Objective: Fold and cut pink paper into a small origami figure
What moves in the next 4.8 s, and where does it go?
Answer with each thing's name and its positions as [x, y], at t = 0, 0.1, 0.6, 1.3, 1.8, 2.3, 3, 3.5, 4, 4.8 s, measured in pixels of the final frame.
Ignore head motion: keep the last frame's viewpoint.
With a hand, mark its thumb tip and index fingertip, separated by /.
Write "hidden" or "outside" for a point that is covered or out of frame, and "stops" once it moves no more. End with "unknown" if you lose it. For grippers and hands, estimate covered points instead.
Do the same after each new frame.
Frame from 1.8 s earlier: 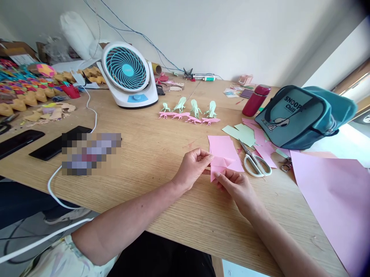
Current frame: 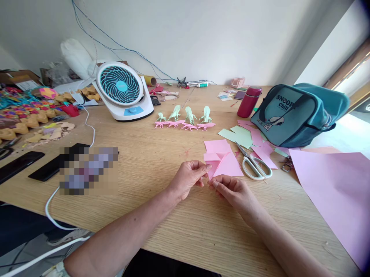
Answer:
small folded pink paper: [215, 165] [215, 166] [216, 166] [220, 166] [217, 167] [223, 174] stops
left hand: [215, 165]/[207, 174] [216, 165]/[208, 175] [216, 168]/[210, 176] [220, 177]/[214, 181] [215, 168]/[211, 171] [216, 175]/[215, 179] [213, 173]/[212, 177] [214, 172]/[212, 175] [216, 171]/[212, 176] [218, 176]/[214, 179]
right hand: [211, 181]/[211, 189] [211, 182]/[211, 189] [209, 184]/[212, 189] [212, 180]/[218, 187] [209, 183]/[218, 190] [211, 182]/[215, 188] [212, 182]/[214, 191] [215, 178]/[215, 189] [217, 176]/[216, 181] [218, 178]/[220, 184]

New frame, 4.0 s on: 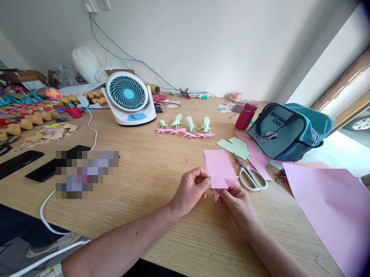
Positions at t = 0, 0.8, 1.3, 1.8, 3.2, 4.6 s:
small folded pink paper: [220, 184] [220, 182] [216, 178] [215, 175] [219, 176] [220, 178]
left hand: [215, 180]/[211, 185] [217, 185]/[213, 188] [217, 184]/[210, 187] [215, 179]/[208, 184] [221, 182]/[213, 189] [221, 185]/[211, 188]

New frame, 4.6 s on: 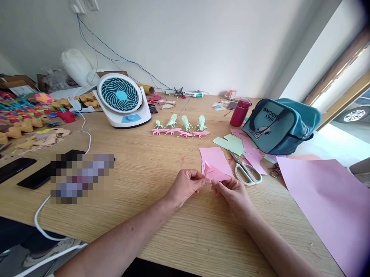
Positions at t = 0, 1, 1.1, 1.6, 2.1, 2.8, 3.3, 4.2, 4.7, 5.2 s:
small folded pink paper: [214, 175] [214, 176] [214, 176] [213, 176] [210, 174] [211, 182] [210, 183] [209, 184] [209, 186] [209, 187]
left hand: [216, 182]/[206, 185] [213, 178]/[206, 182] [213, 178]/[205, 182] [209, 174]/[203, 178] [209, 172]/[200, 179] [216, 185]/[206, 186] [216, 184]/[206, 186] [214, 183]/[206, 184] [215, 183]/[207, 183] [212, 180]/[205, 181]
right hand: [210, 182]/[215, 189] [209, 183]/[215, 190] [209, 183]/[215, 190] [208, 182]/[212, 188] [214, 178]/[215, 181] [213, 184]/[215, 189] [211, 184]/[217, 193] stops

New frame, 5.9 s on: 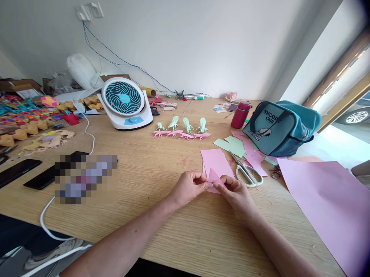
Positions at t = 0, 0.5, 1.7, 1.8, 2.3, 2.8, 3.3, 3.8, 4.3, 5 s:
small folded pink paper: [213, 181] [215, 184] [208, 176] [206, 173] [207, 174] [205, 174] [203, 175] [206, 173] [209, 171] [210, 176]
left hand: [217, 185]/[207, 188] [216, 190]/[203, 194] [213, 176]/[209, 183] [211, 174]/[207, 180] [214, 179]/[210, 182] [215, 179]/[211, 183] [216, 183]/[212, 184] [214, 181]/[208, 183] [208, 172]/[205, 181] [214, 180]/[210, 184]

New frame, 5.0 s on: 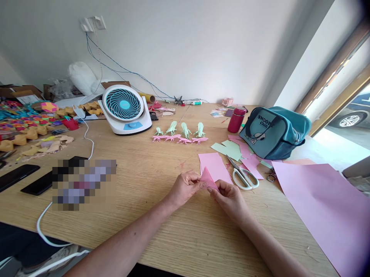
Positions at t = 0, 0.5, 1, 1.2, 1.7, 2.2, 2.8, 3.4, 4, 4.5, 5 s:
small folded pink paper: [207, 179] [206, 181] [205, 182] [205, 183] [204, 185] [203, 185] [201, 186] [208, 178] [202, 177] [201, 175] [195, 171]
white-handled scissors: [240, 172] [240, 172] [240, 172] [240, 172] [240, 172] [240, 172] [240, 172] [240, 172] [240, 172] [240, 171] [236, 163]
left hand: [211, 183]/[207, 188] [206, 179]/[202, 190] [205, 178]/[197, 189] [205, 177]/[196, 188] [206, 178]/[206, 182] unknown
right hand: [208, 188]/[214, 196] [207, 188]/[216, 197] [206, 189]/[214, 198] [206, 190]/[214, 198] [206, 192]/[214, 200] [206, 192]/[213, 199] [205, 193]/[212, 200] [209, 186]/[215, 195] [208, 185]/[211, 197] [241, 175]/[242, 172] [236, 172]/[237, 170]

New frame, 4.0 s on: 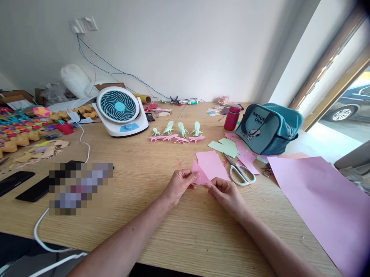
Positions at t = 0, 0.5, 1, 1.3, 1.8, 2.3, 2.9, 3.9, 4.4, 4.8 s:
small folded pink paper: [200, 175] [198, 173] [192, 170] [193, 170] [200, 172] [198, 176] [197, 179] [190, 179] [190, 180] [191, 183]
white-handled scissors: [237, 169] [237, 168] [233, 159] [219, 172] [220, 175] [215, 178] [212, 180] [199, 190] stops
left hand: [202, 173]/[202, 180] [199, 171]/[200, 174] [197, 169]/[195, 171] [199, 171]/[197, 168] [208, 179]/[206, 180] [202, 171]/[199, 177] [200, 170]/[196, 180] [189, 163]/[188, 175] [188, 162]/[185, 174] [190, 166]/[187, 176]
right hand: [206, 183]/[209, 194] [238, 172]/[239, 169] [233, 169]/[234, 167] [211, 181]/[213, 180] [206, 186]/[212, 181] [203, 188]/[210, 184] [201, 191]/[207, 188] [200, 196]/[196, 207] [196, 200]/[195, 211] [196, 199]/[200, 215]

